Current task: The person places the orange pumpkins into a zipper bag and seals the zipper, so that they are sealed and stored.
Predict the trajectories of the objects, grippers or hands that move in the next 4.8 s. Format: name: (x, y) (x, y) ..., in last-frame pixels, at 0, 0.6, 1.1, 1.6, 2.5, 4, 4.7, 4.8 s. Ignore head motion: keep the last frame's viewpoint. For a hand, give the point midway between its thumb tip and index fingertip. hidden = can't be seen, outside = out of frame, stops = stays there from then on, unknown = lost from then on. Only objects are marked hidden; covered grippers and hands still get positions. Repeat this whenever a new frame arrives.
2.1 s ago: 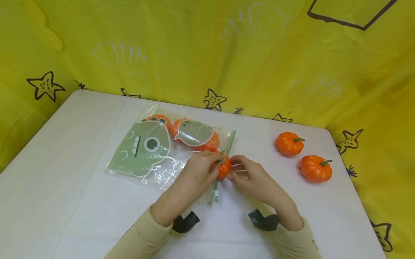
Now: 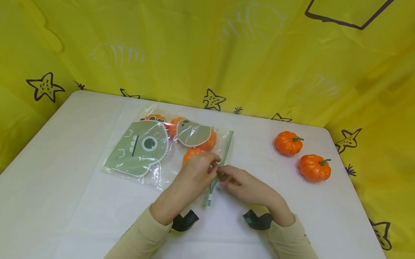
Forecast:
small orange pumpkin: (314, 168) (314, 168) (314, 168) (314, 168) (314, 168) (312, 163) (302, 164) (301, 164)
right hand: (221, 180) (219, 178) (219, 177) (245, 164) (291, 148) (316, 157) (310, 157) (307, 158)

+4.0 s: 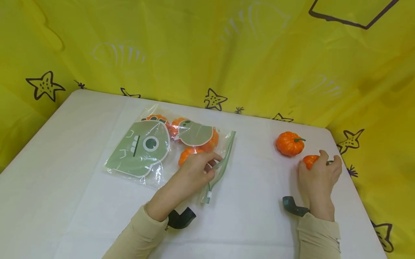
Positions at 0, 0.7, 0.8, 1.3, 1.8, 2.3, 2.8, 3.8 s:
small orange pumpkin: (314, 165) (304, 165) (303, 166) (295, 166) (292, 164) (277, 163) (259, 165) (231, 170)
right hand: (317, 158) (311, 158) (309, 159) (300, 162) (296, 159) (280, 158) (262, 162) (234, 168)

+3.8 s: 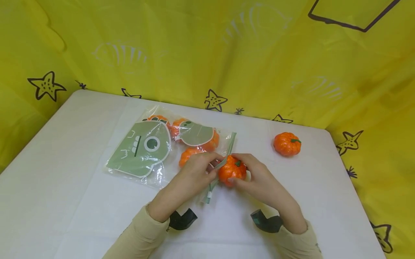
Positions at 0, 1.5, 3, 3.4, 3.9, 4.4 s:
small orange pumpkin: (231, 170) (205, 156) (195, 159) stops
right hand: (234, 168) (228, 178) (240, 172) (251, 166) (281, 151) (291, 146)

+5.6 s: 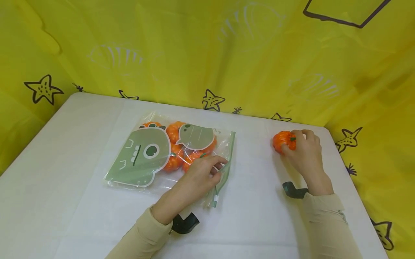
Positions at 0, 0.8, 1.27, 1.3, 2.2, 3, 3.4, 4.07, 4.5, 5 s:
small orange pumpkin: (285, 142) (282, 139) (282, 139) (282, 139) (276, 146) (265, 152) (256, 156) (240, 166) (234, 167) (229, 170)
right hand: (293, 140) (282, 136) (282, 136) (282, 136) (277, 140) (262, 148) (252, 154) (238, 166) (235, 167) (234, 169)

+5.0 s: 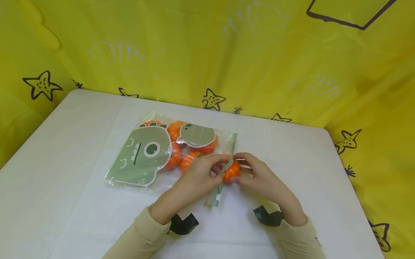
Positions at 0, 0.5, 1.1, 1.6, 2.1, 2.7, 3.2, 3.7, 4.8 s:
small orange pumpkin: (230, 170) (223, 163) (218, 162) hidden hidden (194, 166) (191, 166) (194, 164) (194, 164)
right hand: (234, 169) (238, 169) (235, 171) (230, 174) (230, 179) (229, 183) (228, 183) (229, 184) (240, 172)

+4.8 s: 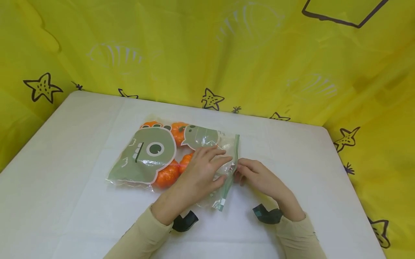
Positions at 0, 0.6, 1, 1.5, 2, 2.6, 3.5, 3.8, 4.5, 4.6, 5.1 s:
left hand: (231, 167) (231, 173) (229, 167) (234, 182) (230, 188) (226, 174) stops
right hand: (239, 170) (236, 176) (235, 166) (238, 157) (239, 157) (232, 181) (237, 193) (236, 192) (235, 182) (235, 180) (233, 169)

